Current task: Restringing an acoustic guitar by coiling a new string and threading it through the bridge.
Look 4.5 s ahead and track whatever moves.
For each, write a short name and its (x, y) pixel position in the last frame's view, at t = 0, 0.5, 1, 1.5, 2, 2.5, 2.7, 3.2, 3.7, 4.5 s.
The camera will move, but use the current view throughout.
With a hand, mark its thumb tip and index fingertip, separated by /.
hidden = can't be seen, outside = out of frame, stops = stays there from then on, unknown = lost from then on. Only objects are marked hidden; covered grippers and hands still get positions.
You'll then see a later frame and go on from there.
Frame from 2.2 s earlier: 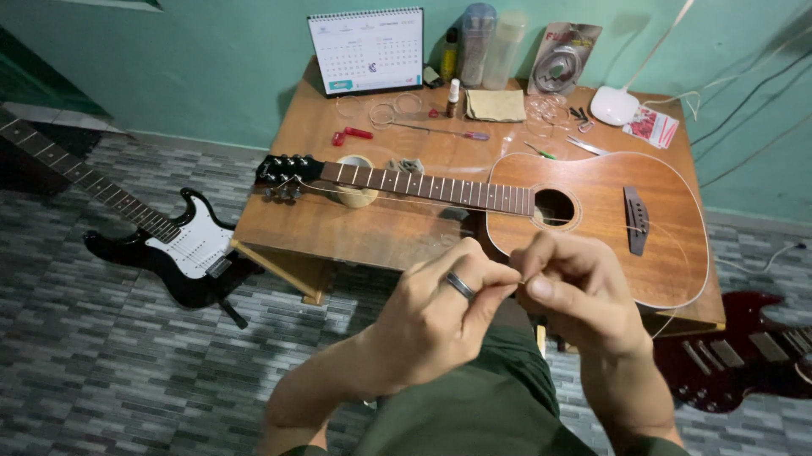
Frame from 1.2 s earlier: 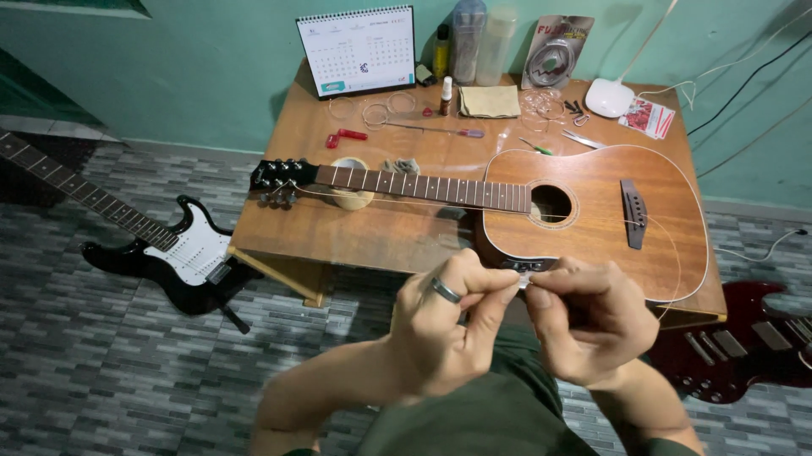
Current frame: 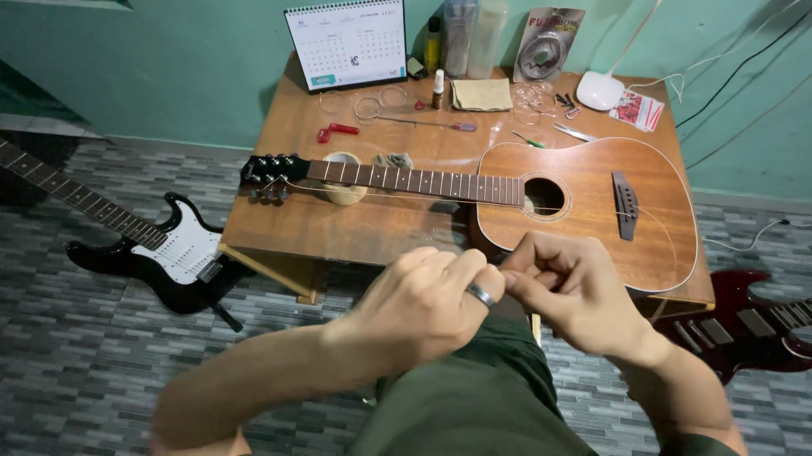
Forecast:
bronze guitar string: (665, 301) (654, 298) (668, 286) (669, 308) (656, 296) (655, 290) (659, 294) (655, 296) (668, 290) (656, 299)
left hand: (476, 277)/(478, 296) (486, 281)/(483, 274) (470, 274)/(479, 283) (483, 257)/(481, 261) (493, 262)/(500, 261) (512, 282)/(510, 282) (515, 290)/(512, 285) (510, 252)/(507, 254) (506, 283)/(503, 280) (490, 283)/(491, 275)
right hand: (499, 277)/(516, 294) (520, 283)/(519, 291) (507, 275)/(521, 282) (523, 263)/(514, 262) (508, 268)/(502, 265) (525, 284)/(523, 289) (521, 286)/(517, 289) (518, 254)/(521, 253) (528, 278)/(525, 274) (526, 279)/(512, 272)

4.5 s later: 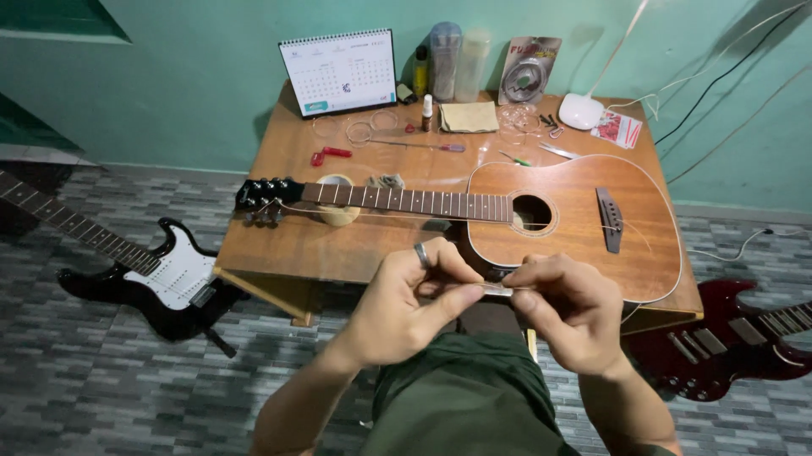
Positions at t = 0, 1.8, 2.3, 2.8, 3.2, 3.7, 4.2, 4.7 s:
bronze guitar string: (636, 305) (423, 258) (346, 242) (495, 315) (476, 310) (505, 350) (501, 339) (558, 331)
right hand: (514, 291)/(500, 285) (641, 214)/(636, 213) (654, 208)/(646, 207) (536, 347)/(531, 348) (628, 416)/(632, 425) (481, 281)/(475, 289) (548, 263)/(543, 263) (541, 281)/(541, 283)

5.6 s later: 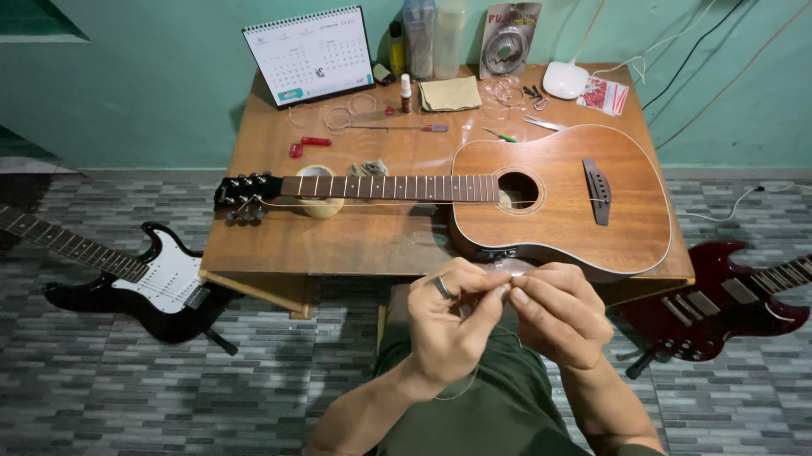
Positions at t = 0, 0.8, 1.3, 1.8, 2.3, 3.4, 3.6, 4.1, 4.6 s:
bronze guitar string: (469, 384) (479, 397) (468, 320) (485, 316) (456, 309) (442, 262) (425, 292) (457, 298) (484, 307)
left hand: (505, 286)/(508, 284) (491, 280)/(495, 283) (417, 222)/(420, 228) (439, 237)/(445, 241) (466, 253)/(467, 252) (444, 293)/(436, 270) (402, 285)/(412, 291) (442, 299)/(458, 299) (473, 291)/(482, 318)
right hand: (511, 296)/(518, 294) (514, 279)/(516, 271) (470, 275)/(462, 276) (467, 256)/(465, 250) (471, 259)/(470, 255) (453, 295)/(455, 297) (459, 308)/(461, 297) (456, 313)/(446, 317) (476, 290)/(472, 280)

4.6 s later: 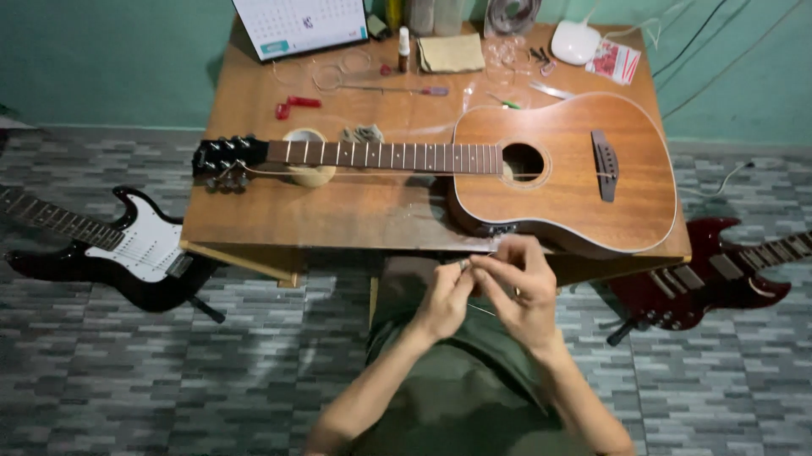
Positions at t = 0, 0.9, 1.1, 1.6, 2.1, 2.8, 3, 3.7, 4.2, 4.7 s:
bronze guitar string: (485, 285) (472, 253) (465, 252) (478, 254) (469, 277) (464, 278) (470, 285) (491, 277) (485, 284) (446, 234)
left hand: (472, 268)/(481, 295) (461, 236)/(469, 239) (456, 233)/(462, 219) (468, 243)/(476, 231) (465, 253)/(462, 257) (459, 256)/(461, 262) (463, 259)/(468, 272) (465, 253)/(474, 267) (477, 256)/(486, 275) (410, 204)/(423, 217)
right hand: (478, 269)/(475, 258) (497, 234)/(495, 232) (486, 240)/(483, 231) (491, 241)/(483, 234) (479, 271)/(470, 269) (482, 257)/(477, 250) (487, 253)/(480, 244) (511, 262)/(509, 256) (501, 259)/(497, 254) (468, 302)/(452, 302)

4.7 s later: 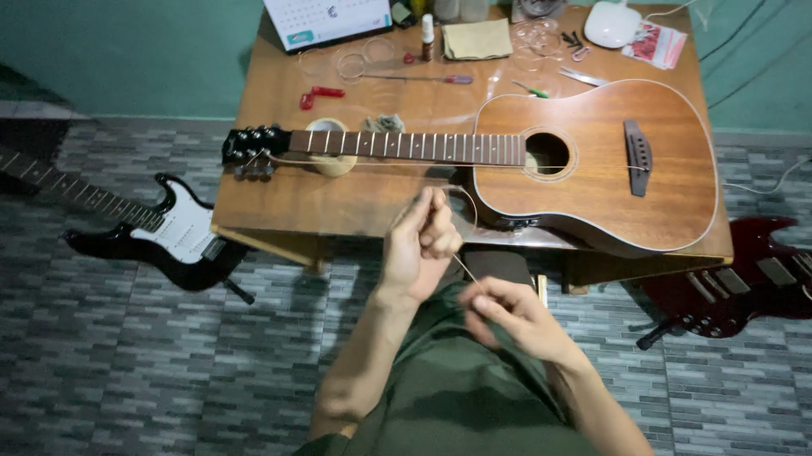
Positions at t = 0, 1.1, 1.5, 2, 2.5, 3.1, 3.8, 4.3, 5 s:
bronze guitar string: (462, 222) (479, 231) (452, 231) (460, 204) (449, 212) (468, 235) (461, 191) (477, 216) (496, 229)
left hand: (426, 191)/(438, 204) (475, 215)/(481, 234) (444, 188)/(460, 193) (448, 199)/(462, 207) (428, 194)/(436, 212) (463, 214)/(480, 242) (434, 187)/(451, 183) (444, 207)/(454, 218) (465, 212)/(479, 225)
right hand: (483, 292)/(468, 291) (496, 213)/(495, 233) (461, 250)/(450, 253) (493, 190)/(477, 193) (467, 246)/(461, 228) (478, 219)/(480, 228) (469, 277)/(476, 230) (546, 221)/(533, 183) (503, 209)/(500, 197)

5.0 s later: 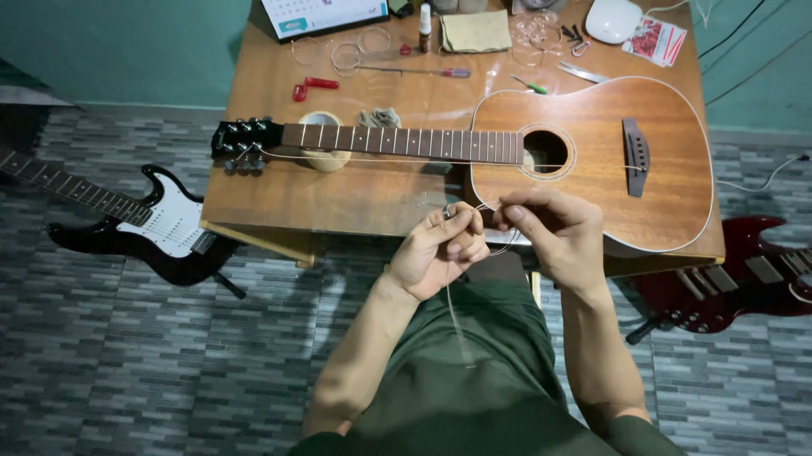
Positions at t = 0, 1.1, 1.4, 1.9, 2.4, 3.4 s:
bronze guitar string: (497, 231) (463, 189) (466, 207) (487, 227) (439, 183) (478, 212)
left hand: (465, 212)/(480, 226) (431, 179)/(450, 184) (436, 190)/(453, 200) (469, 241)/(486, 248) (425, 193)/(437, 180) (448, 210)/(469, 216)
right hand: (505, 210)/(502, 198) (451, 271)/(443, 276) (482, 250)/(474, 236) (499, 207)/(486, 218) (463, 249)/(468, 208) (499, 197)/(482, 196)

